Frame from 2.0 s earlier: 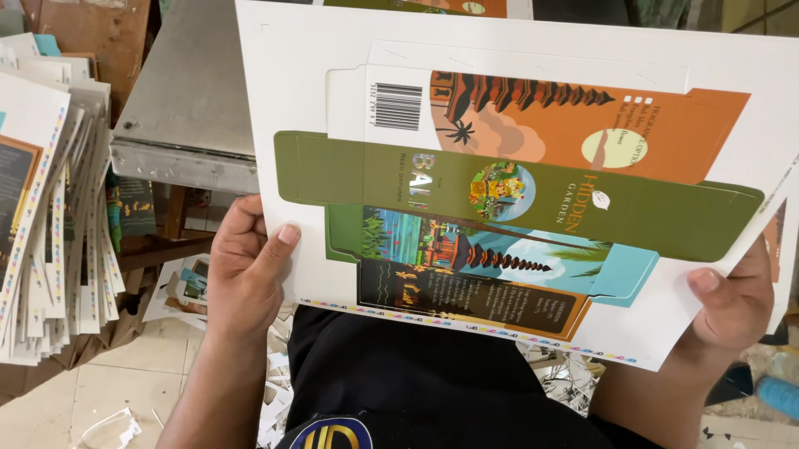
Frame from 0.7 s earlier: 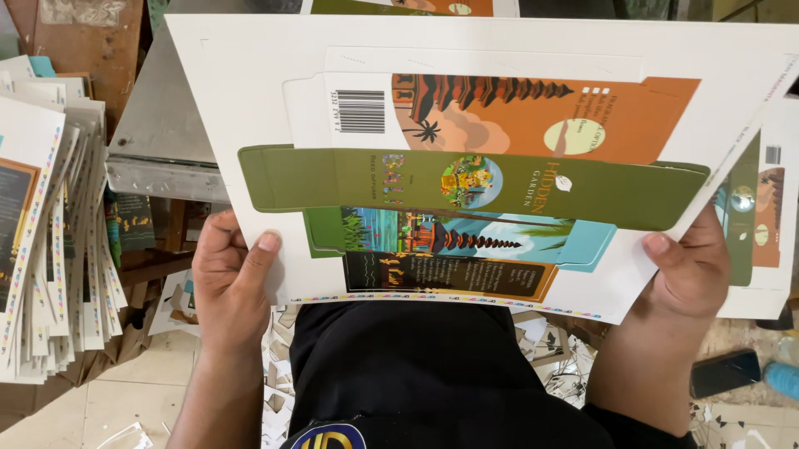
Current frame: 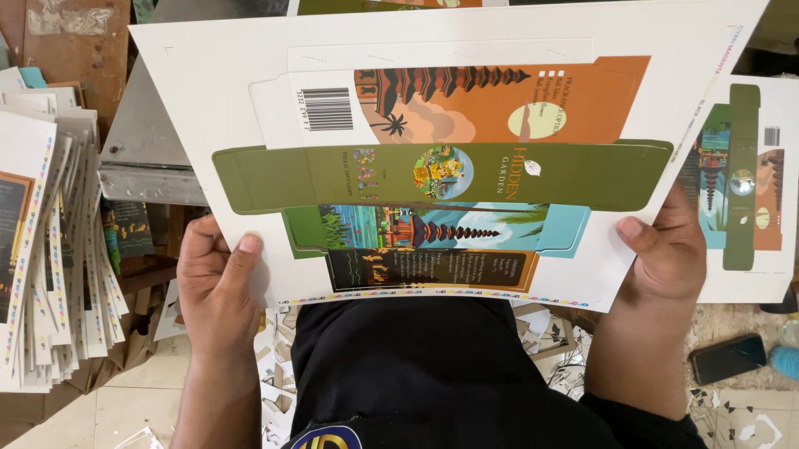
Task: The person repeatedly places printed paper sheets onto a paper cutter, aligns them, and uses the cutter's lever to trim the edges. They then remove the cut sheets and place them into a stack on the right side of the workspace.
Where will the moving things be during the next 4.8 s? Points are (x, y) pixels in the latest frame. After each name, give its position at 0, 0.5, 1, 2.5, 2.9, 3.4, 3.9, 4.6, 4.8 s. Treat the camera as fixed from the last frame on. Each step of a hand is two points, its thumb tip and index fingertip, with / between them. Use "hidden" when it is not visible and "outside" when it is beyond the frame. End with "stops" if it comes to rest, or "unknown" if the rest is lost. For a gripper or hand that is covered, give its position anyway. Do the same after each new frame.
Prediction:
printed carton sheet: (442, 170) (59, 147) (4, 239) (4, 239) (4, 239) (4, 239) (4, 239) hidden hidden
printed carton sheet: (399, 5) (399, 5) (399, 5) (399, 5) (399, 5) (399, 5) (335, 192) outside outside
printed carton sheet: (739, 187) (739, 187) (739, 187) (753, 192) (756, 189) (776, 61) (387, 51) hidden hidden
printed carton sheet: hidden hidden hidden hidden hidden (718, 184) (718, 184) (730, 196) (731, 192)
yellow cutter lever: hidden (256, 276) (256, 276) (282, 240) (268, 271) stops
left hand: (251, 237)/(240, 224) outside/(13, 284) unknown
right hand: (623, 222)/(632, 167) (511, 225)/(525, 162) (487, 181)/(512, 123) (648, 256)/(679, 258) (680, 262)/(686, 266) (761, 228)/(770, 205) (491, 128)/(488, 112) (660, 237)/(692, 252) (658, 254)/(681, 257)

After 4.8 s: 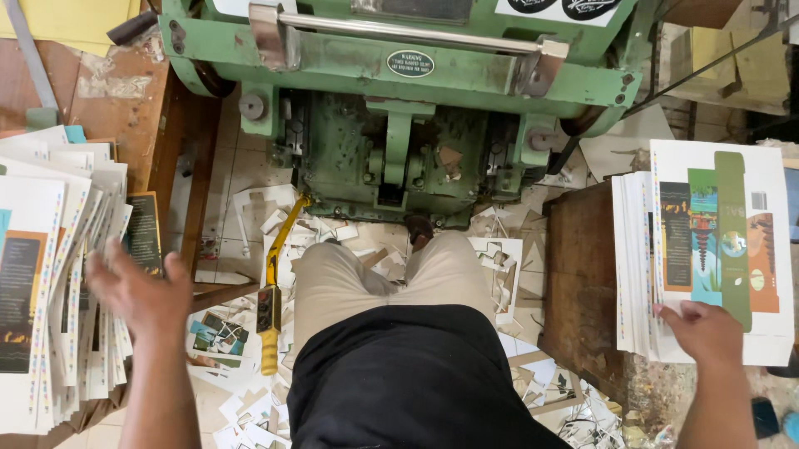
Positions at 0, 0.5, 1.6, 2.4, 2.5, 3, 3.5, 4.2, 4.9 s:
printed carton sheet: (722, 247) (760, 228) (405, 32) (396, 60) (395, 63) (390, 79) (282, 235) outside outside
printed carton sheet: hidden (703, 244) (703, 244) (721, 243) (724, 240) (607, 91) (390, 88) hidden hidden
printed carton sheet: hidden hidden hidden hidden hidden (704, 244) (704, 244) (720, 241) (789, 232)
steel cutter platen: hidden hidden (402, 60) (386, 98) (385, 102) (376, 123) stops
left hand: (171, 260)/(108, 239) (396, 204)/(389, 162) outside (345, 227)/(321, 183) (377, 228)/(360, 183) (398, 143)/(382, 93) (223, 317)/(239, 282) (157, 277)/(85, 275) (409, 180)/(400, 138)
right hand: (656, 303)/(680, 307) (748, 315)/(736, 334) (509, 145)/(525, 99) (680, 294)/(686, 303) (695, 291)/(702, 302) (660, 235)/(667, 207) (476, 154)/(475, 126) (647, 297)/(678, 311) (772, 307)/(767, 319)

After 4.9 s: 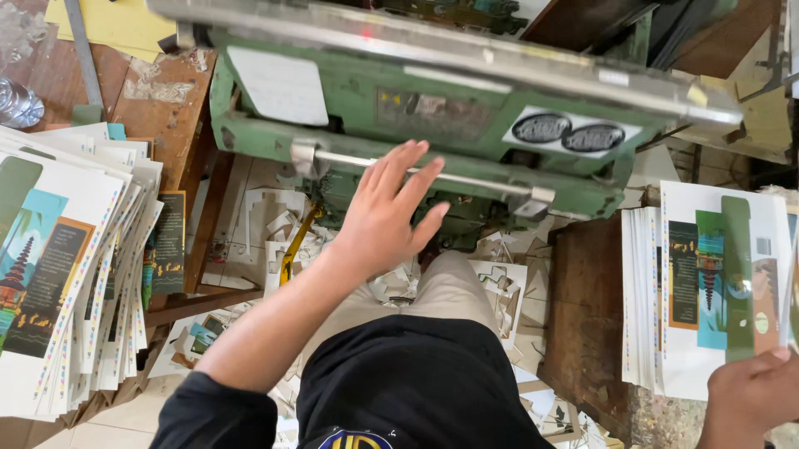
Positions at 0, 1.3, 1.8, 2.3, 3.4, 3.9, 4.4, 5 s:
printed carton sheet: (791, 274) hidden hidden (438, 90) (405, 245) (109, 244) (21, 254) (21, 254)
printed carton sheet: (724, 281) (729, 284) (725, 284) (730, 285) (449, 160) (428, 136) stops
yellow cutter lever: (287, 268) (287, 268) (287, 268) (287, 268) (287, 268) (287, 268) (287, 268) (286, 309)
left hand: (442, 198)/(437, 160) (122, 298)/(53, 307) (369, 241)/(348, 198) (393, 213)/(382, 181) (392, 301)/(387, 251) (24, 303)/(28, 284) (108, 304)/(63, 290) (276, 311)/(297, 331)
right hand: (775, 347)/(770, 358) (666, 296)/(694, 307) (657, 333)/(682, 346) (680, 336)/(683, 339) (527, 233)/(524, 211) (496, 206)/(507, 169) (498, 204)/(516, 158) (492, 205)/(514, 155)

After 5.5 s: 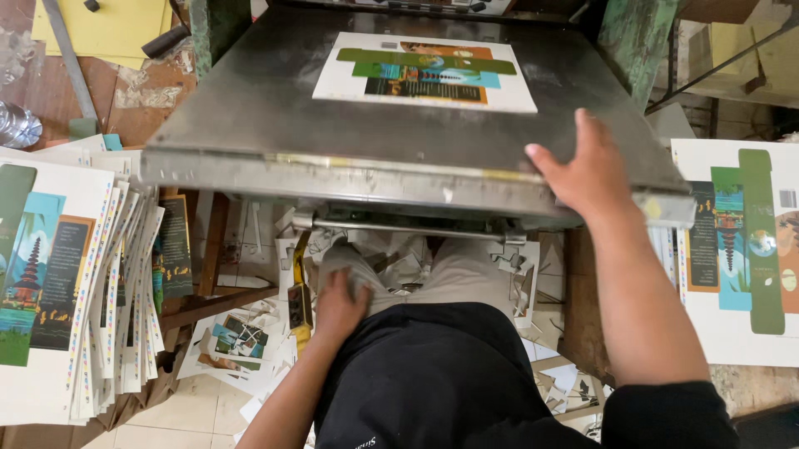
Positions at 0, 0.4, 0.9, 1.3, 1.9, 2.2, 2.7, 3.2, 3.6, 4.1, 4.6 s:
printed carton sheet: (424, 72) hidden hidden hidden (385, 237) (96, 211) (27, 287) (27, 287) (27, 287) (27, 287) hidden
printed carton sheet: (747, 243) (742, 243) (746, 243) outside (421, 123) (424, 59) (425, 61) (426, 64) (427, 67) (360, 236) (23, 275)
printed carton sheet: hidden hidden hidden (738, 241) (738, 241) (738, 241) (740, 241) (746, 235) (692, 127) (424, 113) hidden
steel cutter platen: (422, 106) (423, 88) (425, 62) (427, 38) (427, 38) (416, 94) (418, 98) (422, 105) (426, 114) stops
left hand: (365, 286)/(348, 275) (373, 291)/(364, 275) (393, 294)/(390, 269) (454, 191)/(450, 155) (353, 308)/(372, 277) (119, 300)/(117, 276) (158, 281)/(107, 275) (393, 224)/(382, 189) (438, 132)/(423, 95) (301, 314)/(323, 281) (88, 309)/(44, 312)
right hand: (532, 156)/(581, 112) (674, 289)/(715, 300) (696, 306)/(704, 309) outside/(792, 321) (505, 183)/(498, 168) (522, 138)/(533, 102) (670, 297)/(704, 308) (735, 302)/(729, 312) (740, 266)/(742, 242) (503, 171)/(500, 146) (633, 201)/(656, 180)

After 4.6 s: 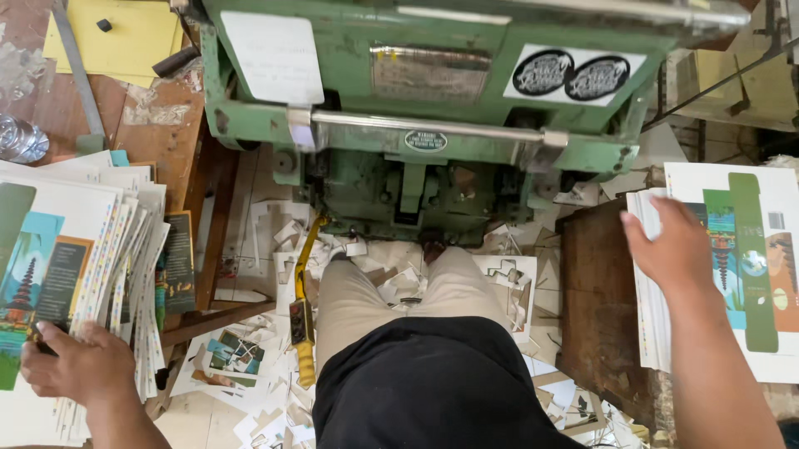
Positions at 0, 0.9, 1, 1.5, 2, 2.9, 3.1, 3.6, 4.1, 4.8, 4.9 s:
printed carton sheet: hidden hidden hidden (404, 228) (47, 209) (24, 290) (24, 290) (24, 290) hidden hidden hidden
printed carton sheet: (743, 262) (737, 258) (749, 240) (433, 136) hidden hidden hidden (400, 224) (50, 215) (33, 289) (33, 289)
printed carton sheet: hidden hidden (717, 253) (717, 253) (717, 253) (740, 263) (797, 228) (433, 141) (431, 60) (388, 96) (384, 100)
steel cutter platen: (468, 7) (468, 7) (468, 7) (468, 7) (437, 67) (423, 50) (419, 46) (419, 46) (430, 83) (416, 108) (415, 111)
left hand: (87, 321)/(43, 324) (426, 251)/(426, 216) (432, 231)/(431, 196) (398, 300)/(389, 250) (49, 314)/(52, 299) (380, 243)/(369, 203) (417, 211)/(412, 177) (405, 292)/(395, 242) (51, 312)/(57, 294) (293, 241)/(258, 206) (324, 237)/(298, 198)
right hand: (630, 219)/(652, 199) (713, 323)/(712, 332) (742, 325)/(734, 337) (517, 208)/(514, 192) (548, 128)/(565, 89) (719, 319)/(717, 323) (782, 322)/(777, 327) (511, 207)/(509, 190) (540, 157)/(557, 117) (683, 321)/(697, 326) (690, 320)/(696, 328)

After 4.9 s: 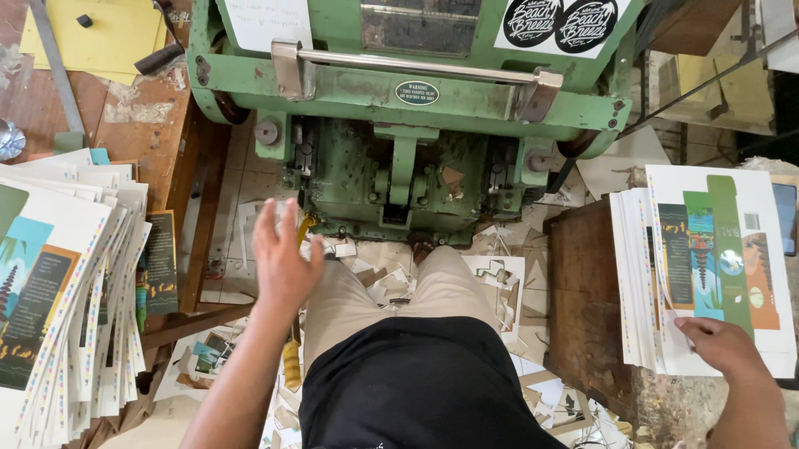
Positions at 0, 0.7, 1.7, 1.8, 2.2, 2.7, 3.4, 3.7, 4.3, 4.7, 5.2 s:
printed carton sheet: (376, 99) (335, 133) (4, 309) (4, 309) (4, 309) (4, 309) hidden hidden hidden hidden hidden
printed carton sheet: (717, 262) (471, 133) hidden hidden hidden (405, 100) (94, 224) outside outside stops
printed carton sheet: hidden (707, 259) (718, 265) (717, 264) (722, 264) (629, 123) (410, 71) (410, 71) (410, 71) (410, 71) (373, 241)
printed carton sheet: hidden hidden hidden hidden hidden (705, 263) (705, 263) (705, 263) (705, 262) (721, 187) (390, 130)
steel cutter platen: (407, 110) (389, 145) (389, 145) (389, 145) (389, 145) (389, 145) (410, 112) (408, 106) (404, 97) (401, 90) (401, 90)
left hand: (316, 236)/(289, 198) (412, 216)/(394, 172) (120, 316)/(53, 318) (170, 290)/(108, 281) (357, 234)/(331, 193) (418, 165)/(399, 120) (88, 314)/(90, 295) (60, 332)/(15, 338) (337, 243)/(312, 208) (427, 164)/(414, 129) (356, 317)/(357, 276)
right hand: (676, 318)/(682, 326) (555, 221)/(552, 200) (663, 303)/(693, 327) (652, 319)/(688, 329) (702, 316)/(700, 320) (676, 256)/(679, 231) (497, 137)/(510, 104) (628, 224)/(653, 220) (674, 316)/(681, 322) (753, 297)/(749, 299) (480, 198)/(479, 183)

